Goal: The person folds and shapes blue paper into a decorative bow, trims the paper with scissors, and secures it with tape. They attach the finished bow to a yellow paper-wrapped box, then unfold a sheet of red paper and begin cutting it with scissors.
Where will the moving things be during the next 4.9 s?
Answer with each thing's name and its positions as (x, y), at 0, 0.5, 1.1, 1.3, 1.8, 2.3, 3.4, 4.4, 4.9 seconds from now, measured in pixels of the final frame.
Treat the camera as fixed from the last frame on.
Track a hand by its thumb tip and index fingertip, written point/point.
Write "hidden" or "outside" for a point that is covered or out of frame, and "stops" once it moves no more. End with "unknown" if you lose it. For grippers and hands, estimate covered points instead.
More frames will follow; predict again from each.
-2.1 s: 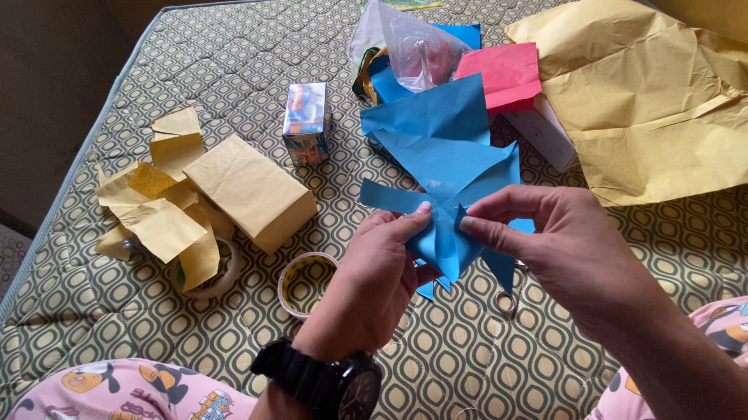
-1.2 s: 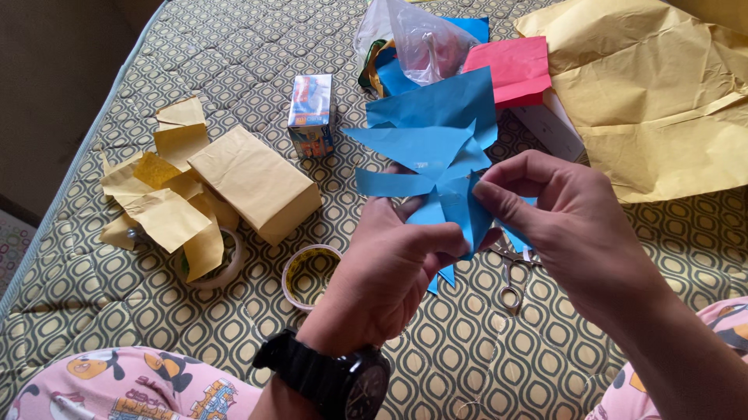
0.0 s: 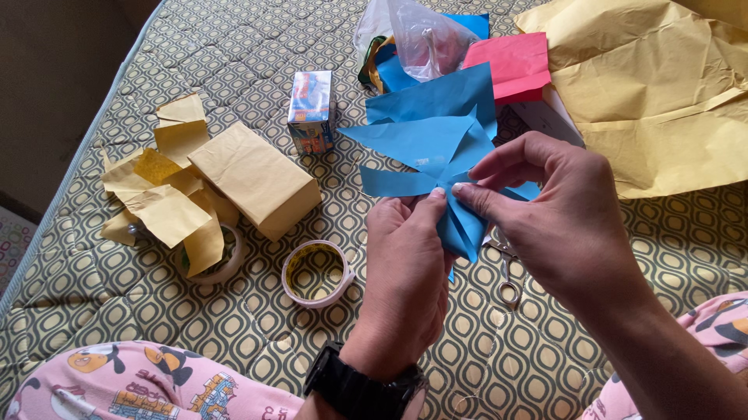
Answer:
blue paper bow: (444, 182) (443, 181) (442, 181) (440, 180) (440, 181) (439, 182) (437, 183) (433, 180) (417, 182)
left hand: (436, 186)/(455, 190) (436, 183)/(459, 195) (435, 185)/(459, 197) (437, 182)/(456, 202) (432, 181)/(455, 194) (432, 183)/(446, 204) (429, 186)/(450, 202) (432, 183)/(443, 199) (415, 189)/(421, 184)
right hand: (460, 190)/(472, 173) (459, 190)/(473, 173) (455, 188)/(470, 173) (453, 187)/(468, 172) (452, 188)/(466, 175) (454, 189)/(466, 180) (455, 191)/(464, 180) (452, 195)/(461, 187) (466, 184)/(508, 157)

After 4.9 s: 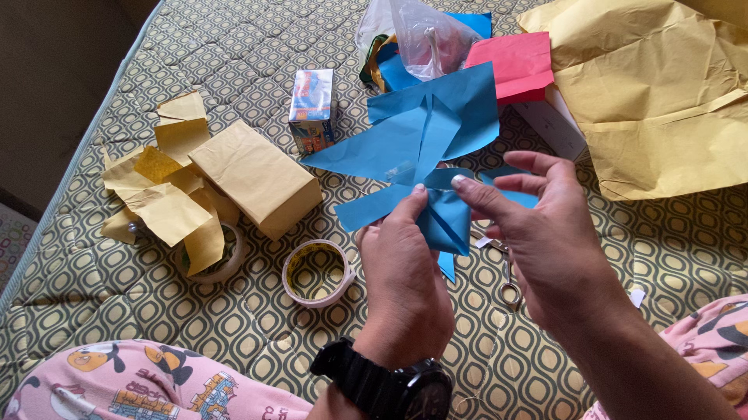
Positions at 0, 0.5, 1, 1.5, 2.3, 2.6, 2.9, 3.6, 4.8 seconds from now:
blue paper bow: (418, 182) (421, 181) (429, 181) (417, 179) (450, 201) (453, 217) (439, 167) stops
left hand: (416, 189)/(422, 184) (421, 179)/(437, 182) (428, 186)/(442, 189) (412, 183)/(424, 186) (434, 210)/(427, 188) (425, 217)/(442, 189) (361, 155)/(406, 160) (335, 202)/(413, 161) (428, 169)/(434, 168)
right hand: (467, 184)/(510, 158) (458, 202)/(464, 193) (468, 191)/(458, 201) (480, 174)/(478, 187) (555, 138)/(533, 140) (490, 200)/(484, 144) (497, 166)/(487, 157) (471, 243)/(482, 179) (499, 199)/(481, 197)

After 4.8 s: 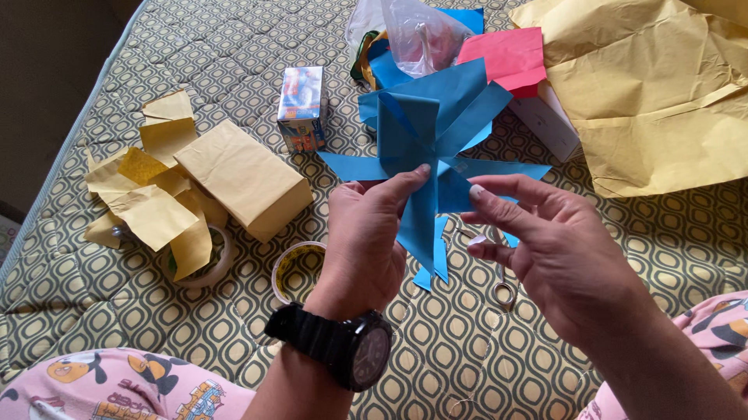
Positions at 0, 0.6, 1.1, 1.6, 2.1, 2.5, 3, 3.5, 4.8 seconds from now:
blue paper bow: (432, 167) (434, 170) (436, 172) (439, 170) (439, 171) (440, 172) (443, 176) (469, 153) (462, 163)
left hand: (420, 168)/(426, 168) (421, 171)/(423, 171) (421, 173)/(425, 175) (429, 174)/(431, 176) (434, 177)/(433, 175) (437, 178)/(433, 177) (441, 183)/(435, 181) (412, 172)/(397, 166) (425, 174)/(432, 163)
right hand: (493, 198)/(474, 196) (481, 192)/(474, 203) (477, 187)/(468, 195) (474, 190)/(470, 201) (473, 192)/(467, 201) (474, 192)/(467, 202) (473, 185)/(498, 171) (542, 165)/(567, 128) (517, 196)/(502, 175)

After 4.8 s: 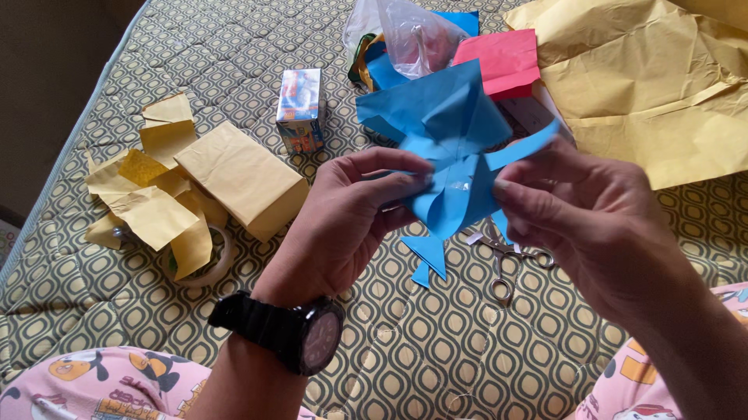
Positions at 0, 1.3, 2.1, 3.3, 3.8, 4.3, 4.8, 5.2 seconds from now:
blue paper bow: (458, 161) (442, 165) (442, 164) (442, 169) (443, 171) (445, 180) (444, 192) (467, 169)
left hand: (422, 172)/(429, 162) (440, 179)/(427, 155) (456, 218)/(431, 159) (440, 179)/(425, 162) (440, 180)/(423, 166) (435, 188)/(434, 174) (407, 190)/(382, 177) (347, 191)/(358, 185)
right hand: (513, 193)/(497, 173) (489, 178)/(477, 192) (501, 171)/(486, 176) (482, 188)/(472, 192) (479, 187)/(490, 164) (474, 191)/(492, 152) (473, 202)/(485, 156) (497, 175)/(508, 125)

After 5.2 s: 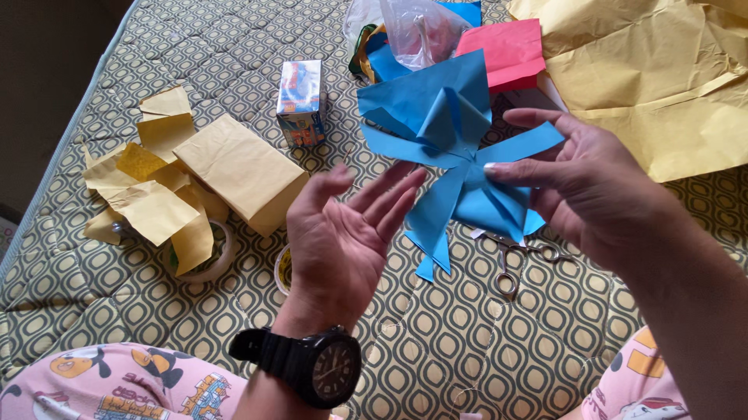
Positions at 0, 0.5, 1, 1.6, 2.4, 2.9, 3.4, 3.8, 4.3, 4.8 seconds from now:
blue paper bow: (470, 162) (448, 177) (449, 171) (470, 141) (477, 137) (445, 150) (477, 152) (468, 173) (457, 162) (454, 158)
left hand: (349, 184)/(359, 179) (416, 198)/(437, 187) (413, 196)/(435, 182) (427, 196)/(433, 164) (340, 168)/(400, 158) (420, 156)/(415, 145) (354, 112)/(431, 123) (433, 145)/(444, 144) (423, 141)/(433, 118) (402, 160)/(417, 124)
right hand: (501, 168)/(512, 117) (481, 175)/(477, 113) (477, 174)/(483, 106) (494, 154)/(501, 134) (505, 160)/(519, 131) (487, 195)/(559, 66) (479, 159)/(499, 132) (475, 178)/(489, 155) (471, 190)/(478, 168) (469, 174)/(488, 106)

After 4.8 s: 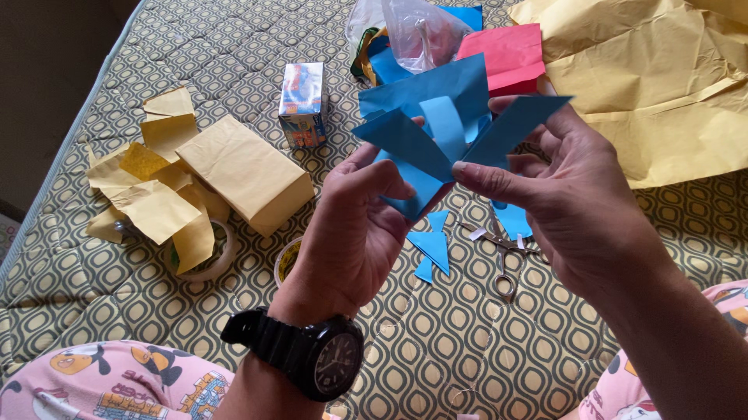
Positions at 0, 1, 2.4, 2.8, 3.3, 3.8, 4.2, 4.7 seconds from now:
blue paper bow: (453, 161) (461, 159) (451, 179) (450, 178) (445, 181) (446, 181) (448, 179) (449, 186)
left hand: (402, 162)/(417, 127) (448, 171)/(417, 126) (424, 180)/(413, 149) (425, 175)/(394, 137) (424, 178)/(381, 135) (433, 179)/(388, 133) (436, 178)/(390, 127) (437, 194)/(393, 138)
right hand: (468, 176)/(488, 110) (492, 159)/(514, 115) (479, 192)/(514, 149) (472, 188)/(509, 141) (475, 190)/(513, 145) (474, 190)/(500, 145) (480, 192)/(530, 152) (487, 185)/(516, 161)

